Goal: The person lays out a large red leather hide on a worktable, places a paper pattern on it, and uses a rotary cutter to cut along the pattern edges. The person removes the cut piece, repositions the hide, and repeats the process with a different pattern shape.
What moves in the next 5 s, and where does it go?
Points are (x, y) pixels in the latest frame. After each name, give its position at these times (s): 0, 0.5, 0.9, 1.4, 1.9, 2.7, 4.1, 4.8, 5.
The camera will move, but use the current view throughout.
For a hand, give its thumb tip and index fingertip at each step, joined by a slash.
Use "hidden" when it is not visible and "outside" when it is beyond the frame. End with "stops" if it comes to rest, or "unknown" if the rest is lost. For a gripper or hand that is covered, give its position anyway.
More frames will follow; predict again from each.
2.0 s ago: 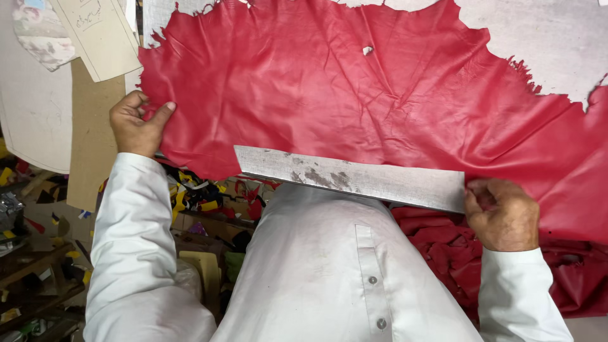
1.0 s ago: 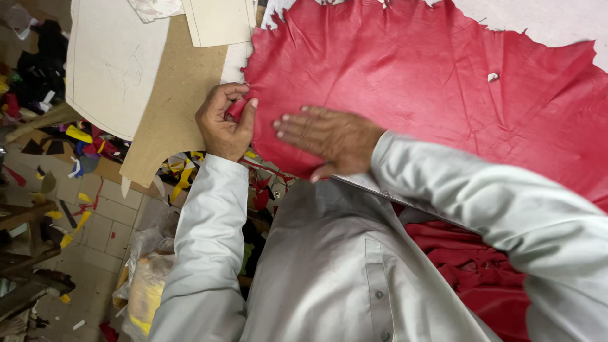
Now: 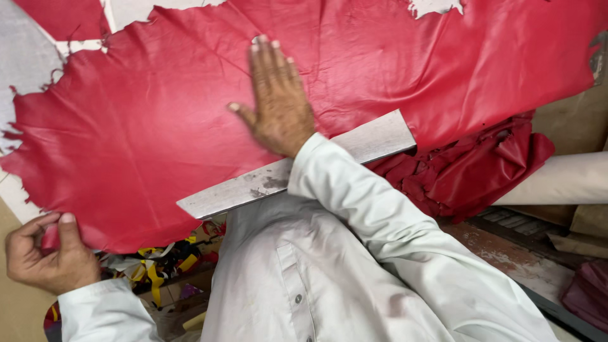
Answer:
large red leather hide: (318, 81) (300, 85) (294, 82) (297, 83) (297, 91) (292, 79) (299, 60) stops
long white paper pattern strip: hidden hidden hidden hidden hidden hidden hidden (317, 78) (304, 104)
left hand: (70, 226)/(60, 226) (82, 218)/(53, 212) (407, 95)/(407, 59) (440, 104)/(433, 35) (455, 147)/(468, 73) (454, 147)/(472, 70) (167, 199)/(45, 171) (262, 173)/(260, 153) (179, 199)/(179, 176)
right hand: (229, 105)/(255, 46) (435, 50)/(483, 21) (506, 17)/(526, 28) (501, 23)/(502, 36) (546, 76)/(547, 95) (520, 82)/(510, 85) unknown

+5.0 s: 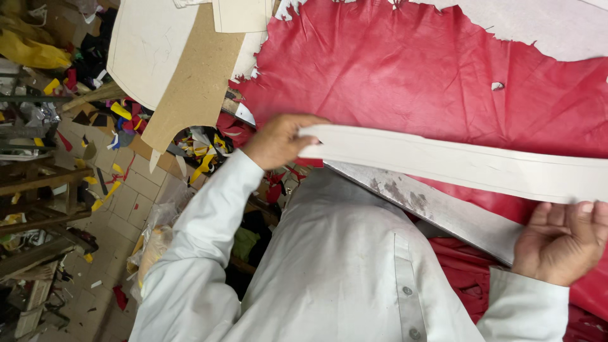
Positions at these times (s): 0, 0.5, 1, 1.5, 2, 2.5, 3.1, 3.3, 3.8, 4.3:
large red leather hide: (494, 123) (494, 123) (494, 123) (494, 123) (494, 123) (475, 122) (491, 132) stops
long white paper pattern strip: (475, 166) (410, 154) (400, 153) (394, 154) (408, 151) (406, 152) (414, 157) (415, 158) (417, 162) (403, 158)
left hand: (321, 143)/(336, 129) (280, 99)/(290, 72) (274, 131)/(267, 101) (266, 130)/(253, 105) (268, 109)/(240, 73) (246, 93)/(218, 58) (293, 131)/(279, 97) (294, 132)/(276, 95) (319, 145)/(294, 96) (312, 148)/(288, 96)
right hand: (592, 201)/(599, 191) (559, 225)/(580, 222) (526, 230)/(561, 223) (541, 235)/(599, 238) (527, 230)/(528, 241) (523, 229)/(527, 241) (538, 229)/(571, 228) (546, 228)/(580, 229) (555, 231)/(565, 233) (558, 232)/(572, 235)

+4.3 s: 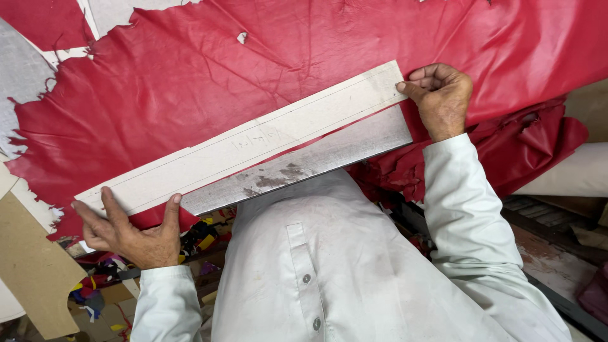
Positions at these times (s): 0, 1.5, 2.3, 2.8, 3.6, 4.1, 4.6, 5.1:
long white paper pattern strip: (249, 143) (219, 152) stops
teal and silver cutter: hidden outside (29, 159) outside (146, 208) (149, 192) (152, 175) (138, 174)
left hand: (180, 202)/(109, 191) (186, 176)/(111, 179) (174, 181)/(119, 177) (178, 182)/(126, 175) (132, 183)/(156, 171) (114, 188)/(154, 175) (133, 230)/(131, 209) (133, 225)/(135, 214)
right hand: (403, 85)/(412, 79) outside (91, 193)/(69, 209) (50, 153)/(37, 170) (119, 226)/(91, 223) (198, 196)/(177, 191) (107, 193)/(98, 190) (101, 203)/(78, 193)

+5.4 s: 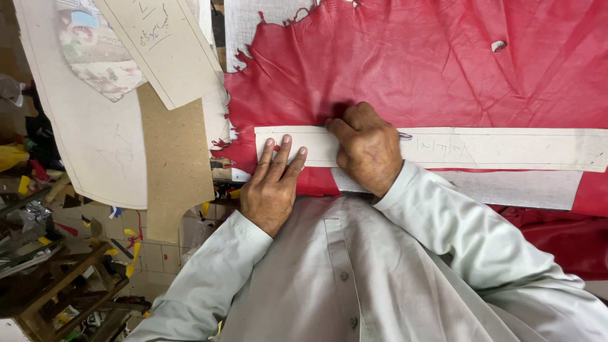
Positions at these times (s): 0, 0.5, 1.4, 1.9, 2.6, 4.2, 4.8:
long white paper pattern strip: (432, 148) (432, 148) (432, 148) (432, 148) (432, 148) (458, 148) (488, 147)
teal and silver cutter: (399, 135) (478, 138) outside outside outside outside outside
left hand: (292, 173)/(303, 151) (368, 182)/(397, 160) (456, 174)/(502, 149) (522, 167)/(569, 146) (518, 160)/(564, 145) (314, 168)/(290, 149) (355, 169)/(325, 144)
right hand: (346, 139)/(330, 124) (421, 145)/(408, 125) (545, 152)/(540, 129) outside outside/(596, 180) outside outside

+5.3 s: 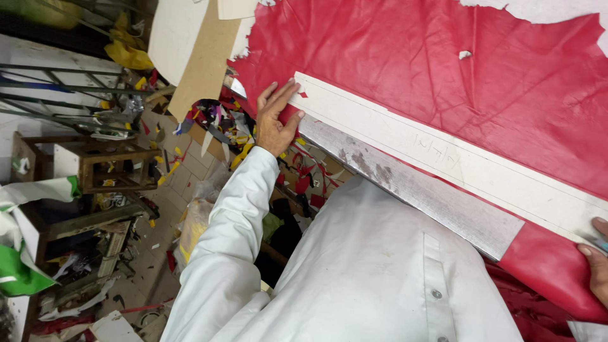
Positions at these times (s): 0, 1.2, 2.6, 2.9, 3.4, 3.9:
teal and silver cutter: (599, 244) (432, 174) outside outside outside outside
left hand: (302, 116)/(298, 85) (426, 143)/(448, 155) outside (603, 240)/outside (585, 243)/outside (582, 244)/outside
right hand: (577, 228)/(592, 210) (380, 162)/(372, 145) outside outside outside outside

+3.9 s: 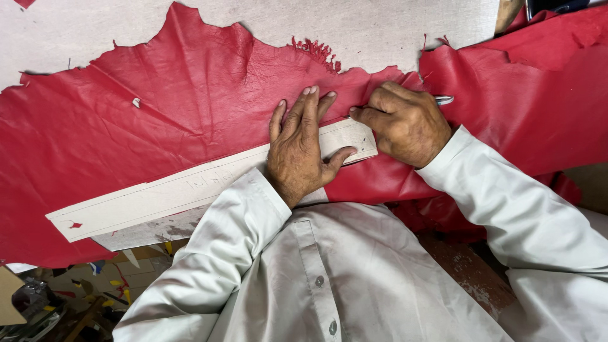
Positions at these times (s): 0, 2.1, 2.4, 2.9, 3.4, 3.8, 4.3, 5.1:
long white paper pattern strip: (209, 179) outside outside stops
teal and silver cutter: (435, 102) hidden hidden (379, 160) (346, 156) (339, 155) (327, 167) (320, 169)
long red leather strip: hidden (251, 146) (242, 194) (178, 174) (124, 194) (127, 190) (106, 197) (103, 195)
left hand: (354, 153)/(314, 89) outside (107, 230)/(74, 189) (29, 231)/(29, 215) outside outside (267, 193)/(267, 145) (285, 174)/(273, 163)
right hand: (374, 123)/(354, 114) (342, 138)/(348, 119) (376, 172)/(376, 152) (356, 163)/(358, 154) (332, 169)/(330, 164) (329, 165)/(322, 156) (312, 177)/(308, 174) (303, 174)/(313, 175)

